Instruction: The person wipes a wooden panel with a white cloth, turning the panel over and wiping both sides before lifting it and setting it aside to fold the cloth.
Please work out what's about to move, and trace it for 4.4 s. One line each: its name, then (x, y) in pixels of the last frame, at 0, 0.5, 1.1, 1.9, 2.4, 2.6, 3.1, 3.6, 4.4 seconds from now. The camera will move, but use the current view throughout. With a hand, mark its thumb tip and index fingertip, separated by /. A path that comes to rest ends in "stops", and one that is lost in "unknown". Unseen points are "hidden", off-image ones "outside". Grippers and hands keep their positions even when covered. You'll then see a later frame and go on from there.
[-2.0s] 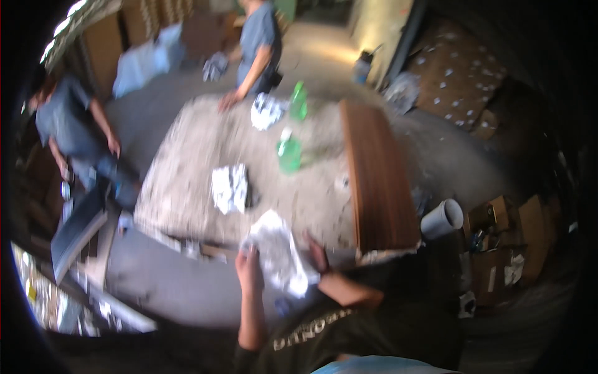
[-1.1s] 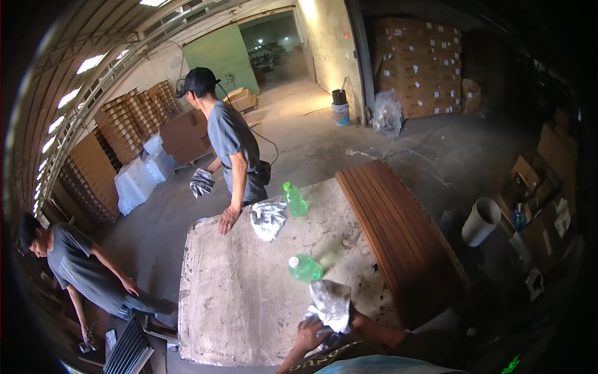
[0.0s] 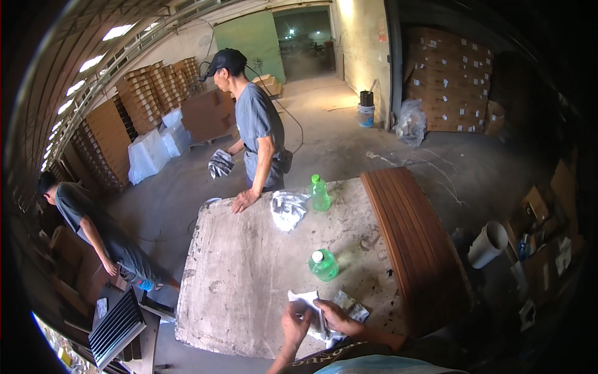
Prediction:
small white cloth: (309, 311) (312, 306) (310, 302) (336, 321) (334, 315) (334, 318) (364, 297) (361, 297) (373, 291)
left hand: (312, 311)/(303, 304) (307, 308)/(306, 304) (287, 306)/(285, 304) (329, 312)/(337, 299) (326, 310)/(313, 289) (321, 319)/(306, 303) (341, 294)/(340, 281) (332, 286)/(362, 271) (349, 267)/(355, 263)
right hand: (315, 300)/(308, 302) (317, 296)/(310, 292) (336, 289)/(331, 283) (332, 305)/(330, 296) (319, 311)/(311, 302) (337, 305)/(320, 304) (391, 270)/(355, 270) (332, 312)/(325, 302) (373, 289)/(362, 287)

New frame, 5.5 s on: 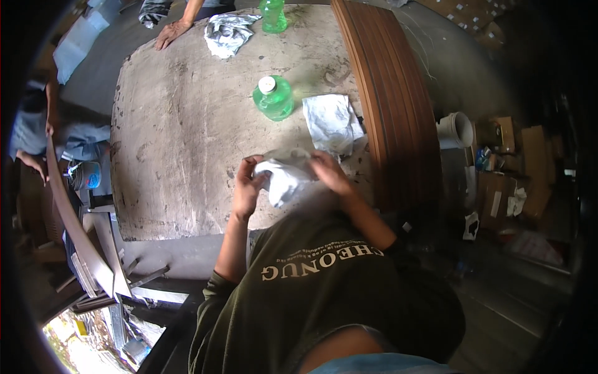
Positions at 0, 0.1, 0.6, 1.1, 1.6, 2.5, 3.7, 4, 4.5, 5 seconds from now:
large white wiping cloth: (288, 180) (286, 178) (157, 252) (69, 225) (105, 165) (111, 187) (115, 170) (127, 187) (146, 205) (116, 161)
left hand: (269, 177)/(264, 160) (265, 181)/(253, 158) (205, 227)/(229, 190) (83, 192)/(82, 189) (144, 207)/(139, 196) (145, 211)/(141, 201) (126, 159)/(117, 149) (134, 137)/(128, 125) (133, 139)/(123, 128) (132, 139)/(123, 128)
right hand: (308, 162)/(308, 157) (316, 149)/(308, 143) (278, 147)/(259, 147) (154, 139)/(127, 119) (156, 170)/(138, 160) (145, 198)/(134, 183) (172, 167)/(163, 144) (164, 214)/(146, 198) (178, 228)/(163, 224) (173, 158)/(166, 140)

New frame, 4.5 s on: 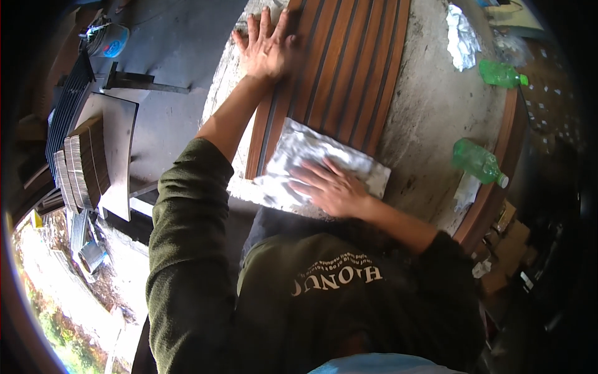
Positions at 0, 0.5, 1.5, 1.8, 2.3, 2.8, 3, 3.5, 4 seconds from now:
large white wiping cloth: (320, 171) (365, 105) (325, 140) (346, 91) (378, 47) (382, 22) (348, 36) outside outside
left hand: (291, 37)/(286, 11) (293, 37)/(281, 9) (283, 41)/(269, 17) (281, 40)/(268, 18) (287, 44)/(274, 23) (288, 51)/(272, 30) (278, 52)/(263, 31) (279, 56)/(264, 36) (283, 54)/(275, 33)
right hand: (309, 197)/(290, 184) (353, 114)/(358, 86) (308, 157)/(312, 114) (322, 94)/(346, 65) (361, 33)/(388, 17) (371, 11)/outside (322, 29)/(347, 6) outside outside

